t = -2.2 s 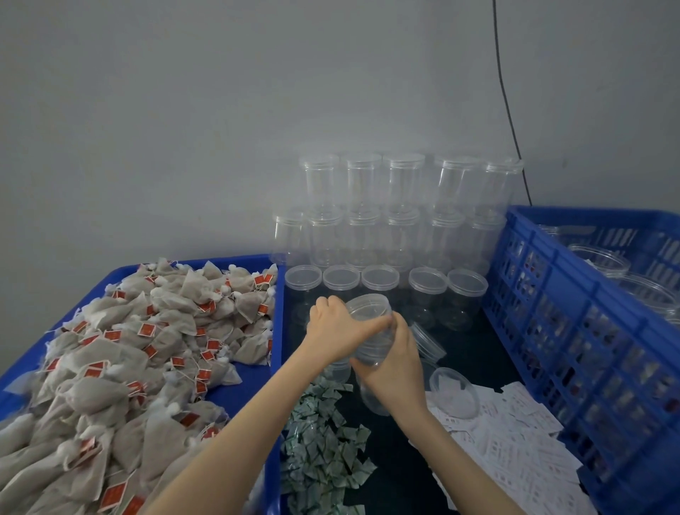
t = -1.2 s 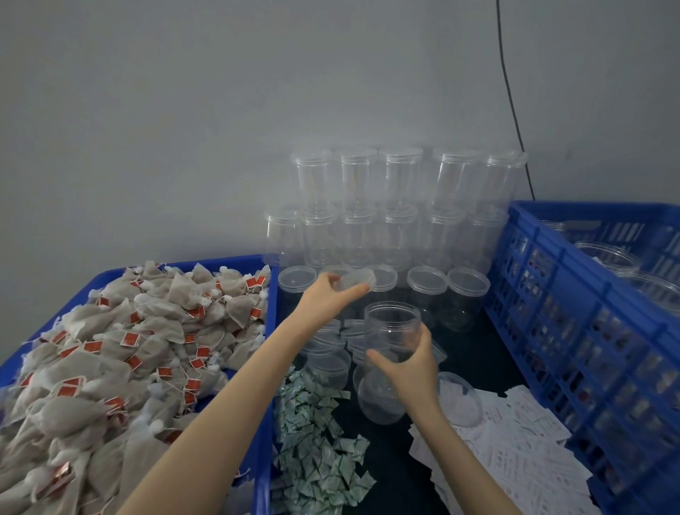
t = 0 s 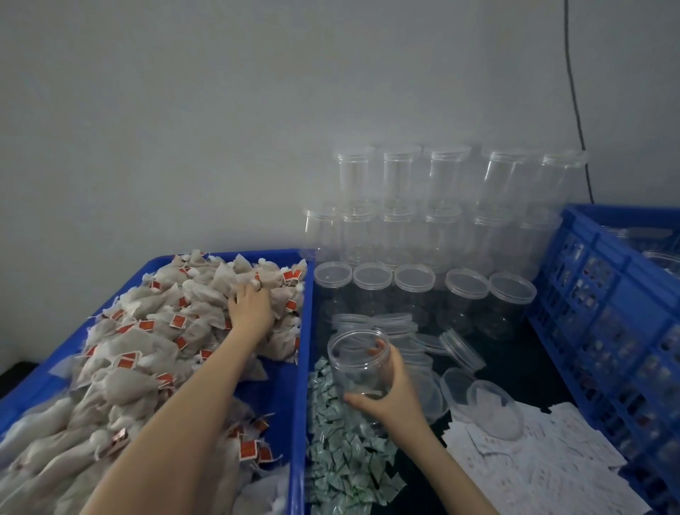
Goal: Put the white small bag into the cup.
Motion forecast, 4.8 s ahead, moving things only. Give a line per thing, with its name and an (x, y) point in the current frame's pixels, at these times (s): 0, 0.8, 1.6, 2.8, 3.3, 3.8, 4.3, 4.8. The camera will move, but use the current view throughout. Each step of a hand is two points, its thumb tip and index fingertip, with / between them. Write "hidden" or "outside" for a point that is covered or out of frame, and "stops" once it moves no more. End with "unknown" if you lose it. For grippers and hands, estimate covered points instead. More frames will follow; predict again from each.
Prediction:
transparent plastic cup: (360, 368) (344, 379) (355, 377) (364, 383) (367, 381) (361, 374) (366, 385) (365, 383)
white tea bag with red tag: hidden (239, 271) (356, 383) (372, 402) (374, 400) (368, 392) hidden hidden
white tea bag with red tag: hidden hidden hidden hidden (288, 305) (365, 310) (372, 384) (378, 397)
left hand: (270, 307)/(263, 286) (242, 277)/(240, 283) (357, 370)/(368, 365) (271, 352)/(269, 342) (287, 314)/(295, 306) (362, 307)/(380, 302) (366, 366)/(389, 370) (288, 334)/(289, 327)
right hand: (337, 400)/(372, 337) (324, 412)/(353, 352) (331, 405)/(353, 342) (344, 416)/(376, 347) (345, 413)/(378, 348) (341, 404)/(371, 343) (343, 410)/(371, 347) (340, 420)/(374, 351)

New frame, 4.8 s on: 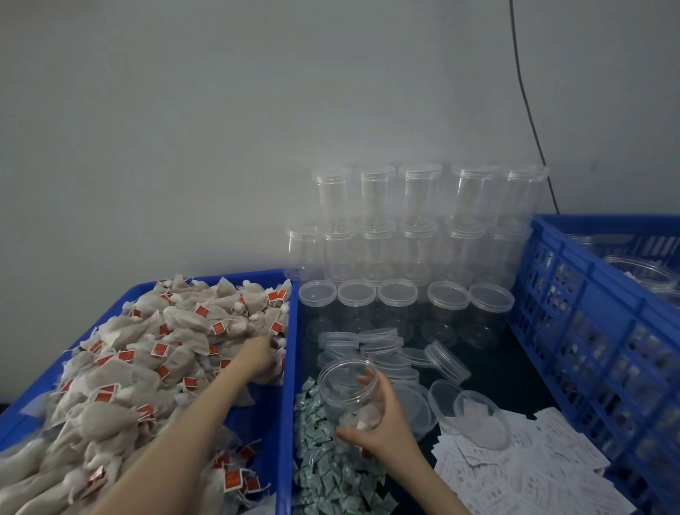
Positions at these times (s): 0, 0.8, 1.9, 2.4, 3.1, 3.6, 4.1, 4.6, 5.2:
transparent plastic cup: (352, 401) (346, 405) (353, 402) (354, 400) (336, 396) (347, 392) (353, 393) (358, 391) (388, 398)
white tea bag with red tag: (273, 323) (280, 313) (357, 406) (361, 402) (345, 400) hidden hidden hidden hidden
white tea bag with red tag: hidden hidden (248, 302) (237, 307) (336, 335) (349, 392) (357, 390) (364, 390) hidden
white tea bag with red tag: hidden hidden hidden hidden hidden (184, 301) (188, 289) (335, 313) (388, 376)
left hand: (275, 356)/(276, 348) (273, 299)/(279, 301) (255, 331)/(259, 318) (237, 307)/(246, 307) (327, 323)/(333, 317) (292, 313)/(304, 312) (194, 302)/(198, 299) (321, 295)/(339, 289) (392, 361)/(401, 357)
right hand: (328, 442)/(360, 368) (323, 443)/(358, 368) (325, 439)/(359, 366) (330, 434)/(359, 364) (313, 424)/(342, 362) (322, 426)/(352, 360) (329, 429)/(361, 358) (334, 420)/(365, 358) (365, 411)/(396, 354)

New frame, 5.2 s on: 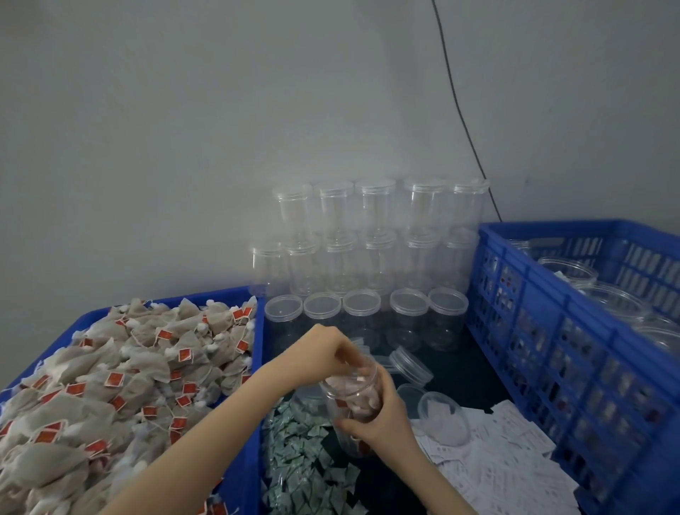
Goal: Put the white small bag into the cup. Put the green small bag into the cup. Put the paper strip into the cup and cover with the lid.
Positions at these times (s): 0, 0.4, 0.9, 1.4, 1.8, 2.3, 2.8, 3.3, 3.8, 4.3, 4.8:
transparent plastic cup: (353, 407) (361, 408) (374, 401) (390, 407) (406, 400) (476, 375) (497, 374) (487, 377) (481, 383) (463, 393) (461, 367)
white tea bag with red tag: (348, 384) (364, 403) (383, 402) (401, 409) (418, 407) (487, 381) (508, 375) (500, 378) (493, 385) (475, 396) (474, 363)
small green packet: hidden hidden hidden (326, 389) (403, 375) (472, 365) hidden hidden hidden hidden hidden
white printed paper strip: hidden hidden hidden hidden hidden hidden hidden (466, 475) (457, 353) (458, 376) (454, 355)
left hand: (355, 369)/(364, 365) (362, 389)/(372, 385) (311, 412)/(311, 404) (328, 380)/(330, 379) (402, 379)/(406, 380) (419, 343)/(421, 341) (477, 489)/(460, 472) (472, 484)/(466, 477) (455, 332)/(455, 330) (457, 361)/(461, 363) (471, 374)/(451, 316)
right hand: (331, 421)/(359, 363) (337, 425)/(364, 362) (350, 423)/(380, 363) (367, 431)/(393, 374) (380, 427)/(407, 361) (450, 394)/(484, 347) (476, 387)/(502, 348) (465, 393)/(489, 353) (457, 401)/(482, 353) (438, 412)/(461, 358) (452, 380)/(462, 334)

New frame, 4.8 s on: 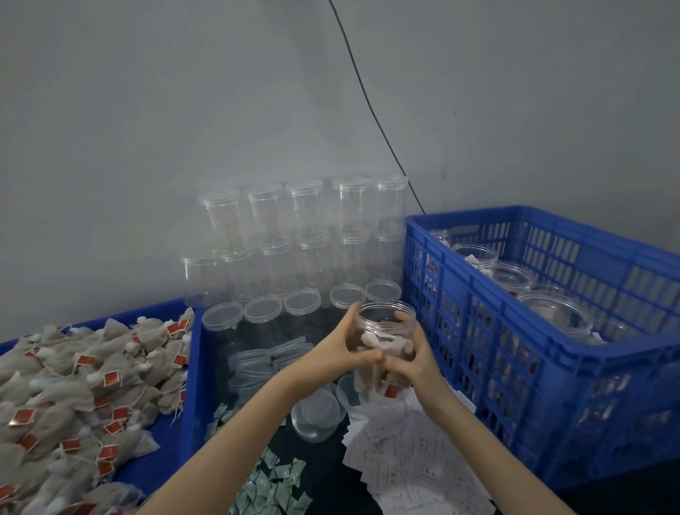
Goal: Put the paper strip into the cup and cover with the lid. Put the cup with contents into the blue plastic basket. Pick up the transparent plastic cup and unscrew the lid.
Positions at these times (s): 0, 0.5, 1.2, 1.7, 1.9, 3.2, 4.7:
transparent plastic cup: (384, 349) (359, 352) (380, 330) (487, 216) (535, 210) (545, 281) (545, 278)
white tea bag with red tag: (387, 344) (360, 343) (384, 323) (492, 206) (539, 200) hidden hidden
left hand: (389, 355)/(374, 304) (371, 358)/(358, 309) (356, 338)/(355, 318) (373, 360)/(381, 355) (395, 345)/(405, 341) (413, 333)/(427, 329) (318, 343)/(330, 337)
right hand: (376, 362)/(384, 320) (339, 348)/(355, 287) (353, 308)/(370, 277) (465, 176)/(481, 163) (511, 175)/(538, 160) (533, 292)/(528, 248) (387, 304)/(389, 278)

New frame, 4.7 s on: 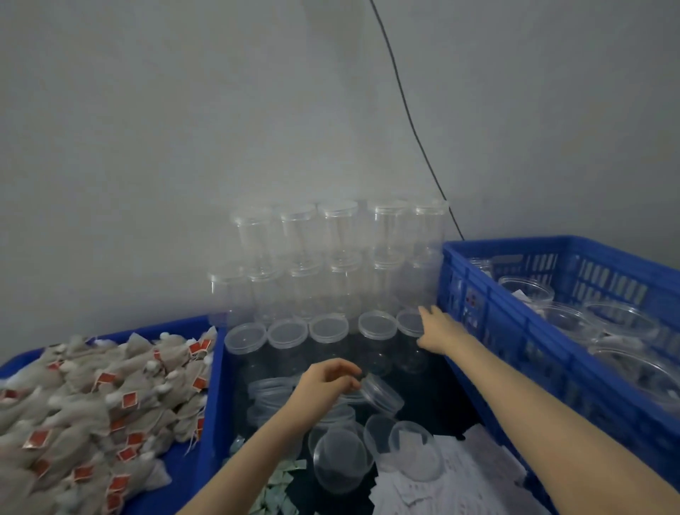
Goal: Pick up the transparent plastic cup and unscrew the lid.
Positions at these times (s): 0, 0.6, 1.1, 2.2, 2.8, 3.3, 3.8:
transparent plastic cup: (412, 342) (411, 341) (415, 341) (331, 392) (328, 377) (327, 393) (322, 392)
clear round plastic lid: (412, 322) (414, 322) (414, 320) (329, 360) (325, 347) (324, 362) (318, 362)
left hand: (348, 381)/(362, 376) (327, 388)/(341, 383) (337, 380)/(345, 369) (350, 377)/(327, 338) (356, 360)/(303, 324) (328, 396)/(338, 333) (356, 382)/(307, 331)
right hand: (421, 338)/(423, 308) (404, 339)/(424, 325) (403, 340)/(425, 319) (317, 425)/(301, 363) (296, 393)/(327, 350) (306, 425)/(321, 357) (298, 418)/(333, 358)

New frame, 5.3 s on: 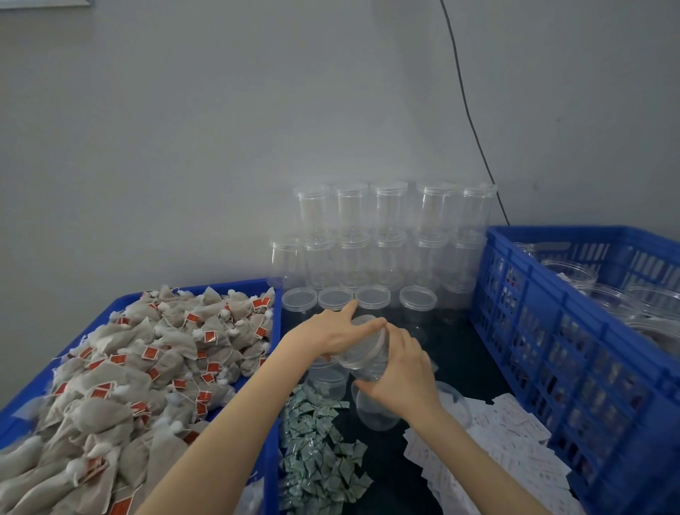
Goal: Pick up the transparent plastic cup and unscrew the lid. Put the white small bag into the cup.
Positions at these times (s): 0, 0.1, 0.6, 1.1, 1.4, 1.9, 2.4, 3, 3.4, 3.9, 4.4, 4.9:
transparent plastic cup: (371, 357) (370, 357) (370, 359) (374, 362) (373, 358) (381, 355) (389, 356) (424, 339) (428, 341) (420, 341) (375, 341) (300, 380)
clear round plastic lid: (361, 341) (361, 341) (360, 343) (365, 352) (362, 344) (377, 341) (384, 341) (364, 312) (388, 334) (387, 338) (389, 340) (391, 343)
left hand: (386, 321)/(358, 294) (387, 339)/(360, 285) (390, 332)/(353, 303) (382, 376)/(373, 323) (388, 327)/(347, 320) (397, 357)/(376, 316) (392, 376)/(396, 315) (383, 324)/(356, 288) (399, 351)/(385, 320) (391, 345)/(389, 330) (325, 324)/(329, 313) (230, 400)/(222, 389)
right hand: (351, 374)/(382, 321) (353, 376)/(383, 321) (353, 376)/(382, 323) (359, 380)/(381, 328) (359, 382)/(382, 329) (361, 371)/(391, 323) (371, 372)/(394, 324) (402, 355)/(444, 317) (406, 355)/(441, 318) (400, 360)/(431, 319) (355, 364)/(381, 318) (276, 417)/(304, 349)

